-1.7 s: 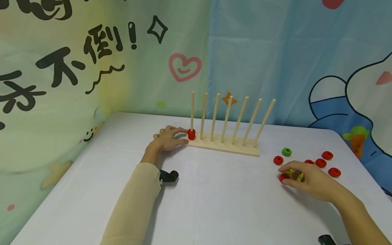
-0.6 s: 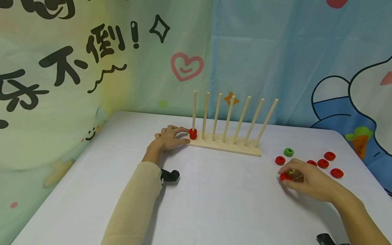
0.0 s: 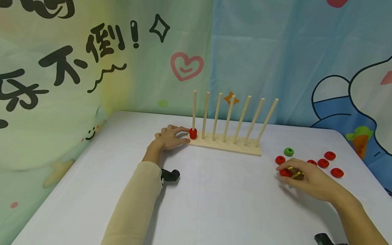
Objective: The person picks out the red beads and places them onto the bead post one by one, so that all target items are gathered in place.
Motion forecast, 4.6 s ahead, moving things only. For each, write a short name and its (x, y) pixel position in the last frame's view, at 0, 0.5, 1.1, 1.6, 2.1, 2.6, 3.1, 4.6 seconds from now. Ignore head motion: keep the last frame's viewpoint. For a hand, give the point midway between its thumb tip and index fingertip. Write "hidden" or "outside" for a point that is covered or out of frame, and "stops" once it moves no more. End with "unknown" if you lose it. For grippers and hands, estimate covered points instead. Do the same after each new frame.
red wooden bead: (285, 173) (278, 169) (274, 163) (266, 160) (260, 155) (252, 151) (240, 146) (214, 129)
right hand: (280, 174) (275, 168) (270, 163) (264, 161) (256, 155) (248, 152) (240, 147) (214, 131)

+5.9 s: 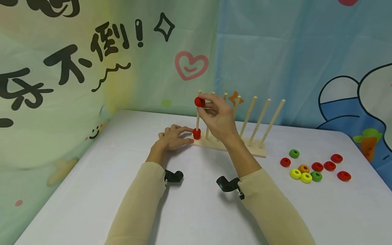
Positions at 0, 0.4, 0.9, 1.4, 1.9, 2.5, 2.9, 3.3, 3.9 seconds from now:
red wooden bead: (200, 102) (200, 93) (202, 91) (200, 91) (197, 128) stops
right hand: (203, 104) (202, 95) (204, 92) (202, 92) (198, 96) (201, 106) (208, 113) (214, 120) (226, 130)

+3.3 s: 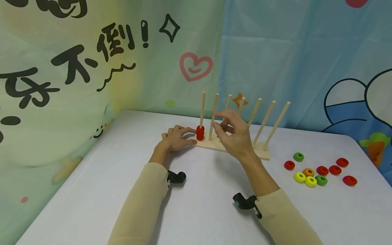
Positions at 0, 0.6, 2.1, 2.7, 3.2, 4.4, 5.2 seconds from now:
right hand: (218, 121) (230, 131) (266, 146) (281, 151) (290, 154) (289, 166) (286, 161)

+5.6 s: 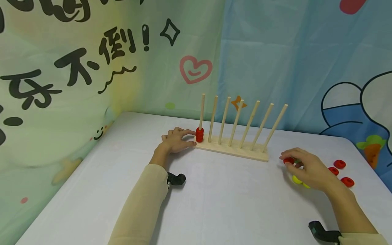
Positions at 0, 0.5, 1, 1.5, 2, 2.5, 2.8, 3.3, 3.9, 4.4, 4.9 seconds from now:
red wooden bead: (288, 161) (287, 160) (283, 159) (275, 155) (266, 153) (258, 151) (256, 149) (250, 143) (242, 136) (238, 132) (232, 131)
right hand: (284, 161) (283, 160) (279, 159) (272, 156) (264, 153) (257, 152) (254, 150) (248, 144) (241, 137) (236, 134) (231, 133)

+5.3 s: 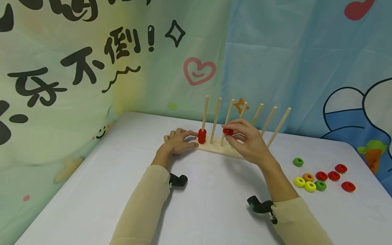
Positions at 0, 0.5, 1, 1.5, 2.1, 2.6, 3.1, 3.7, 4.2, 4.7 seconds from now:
red wooden bead: (228, 131) (218, 129) (214, 124) (210, 115) (210, 107) (210, 100) (209, 96) (203, 127) stops
right hand: (228, 133) (220, 131) (216, 127) (212, 117) (213, 108) (211, 101) (210, 97) (208, 99) (204, 110) (209, 120)

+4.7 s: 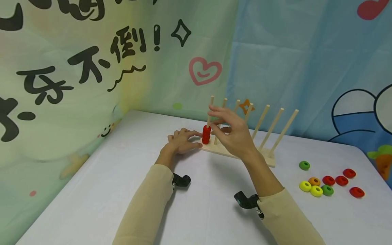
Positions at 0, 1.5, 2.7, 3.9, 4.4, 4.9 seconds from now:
right hand: (214, 121) (240, 141) (273, 151) (305, 158) (322, 162) (341, 171)

